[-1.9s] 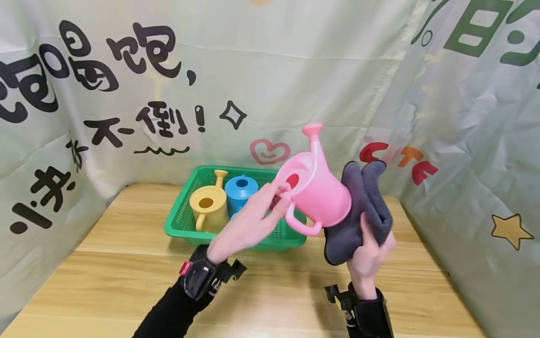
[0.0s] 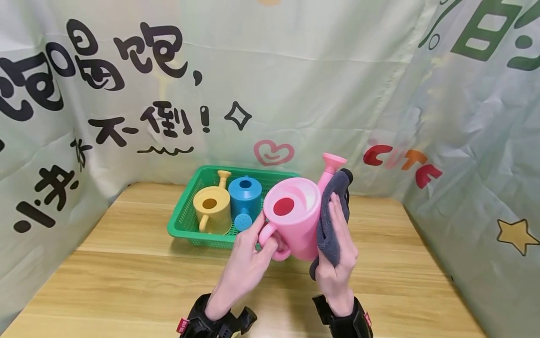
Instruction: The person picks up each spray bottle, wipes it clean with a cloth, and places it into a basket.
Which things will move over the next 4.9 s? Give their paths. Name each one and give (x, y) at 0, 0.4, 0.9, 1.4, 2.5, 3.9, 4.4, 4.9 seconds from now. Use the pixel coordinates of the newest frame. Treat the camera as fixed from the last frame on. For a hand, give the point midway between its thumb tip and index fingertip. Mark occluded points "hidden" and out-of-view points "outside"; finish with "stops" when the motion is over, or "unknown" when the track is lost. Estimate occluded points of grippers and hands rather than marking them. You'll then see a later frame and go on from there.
pink watering can: (297, 218) (295, 218) (289, 208) (286, 204) (289, 206) (299, 215) (287, 206) (282, 200)
dark gray cloth: (330, 220) (326, 220) (325, 218) (321, 223) (322, 223) (330, 221) (321, 217) (312, 227)
left hand: (281, 223) (284, 227) (282, 219) (279, 216) (282, 216) (287, 222) (278, 216) (273, 214)
right hand: (330, 220) (325, 222) (304, 236) (297, 240) (302, 241) (332, 220) (305, 236) (290, 247)

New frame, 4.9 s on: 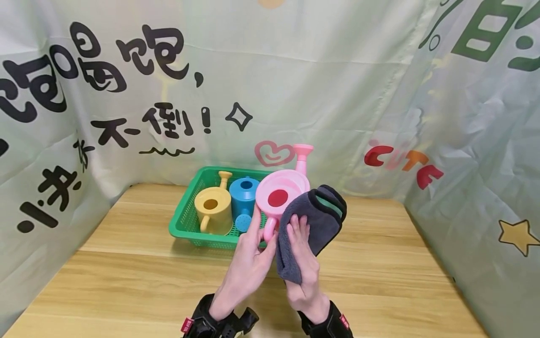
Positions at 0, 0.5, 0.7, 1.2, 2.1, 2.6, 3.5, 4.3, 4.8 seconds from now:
pink watering can: (283, 201) (282, 200) (282, 201) (284, 206) (293, 214) (298, 218) (295, 213) (285, 206) (283, 201)
dark gray cloth: (312, 227) (312, 226) (313, 223) (314, 220) (328, 226) (334, 227) (326, 226) (321, 223) (311, 231)
left hand: (273, 215) (275, 214) (276, 214) (274, 216) (280, 220) (284, 224) (282, 220) (275, 216) (273, 215)
right hand: (290, 247) (293, 248) (296, 246) (306, 234) (330, 217) (336, 215) (328, 224) (298, 242) (287, 249)

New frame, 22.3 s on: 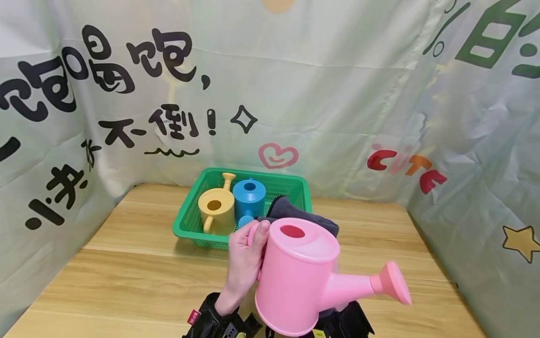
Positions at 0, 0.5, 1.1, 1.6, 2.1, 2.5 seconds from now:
pink watering can: (297, 276) (287, 263) (279, 241) (280, 239) stops
dark gray cloth: hidden hidden (315, 265) (318, 257) (322, 251) (323, 252)
left hand: (268, 238) (256, 232) (245, 227) (247, 233) (248, 235) (252, 238)

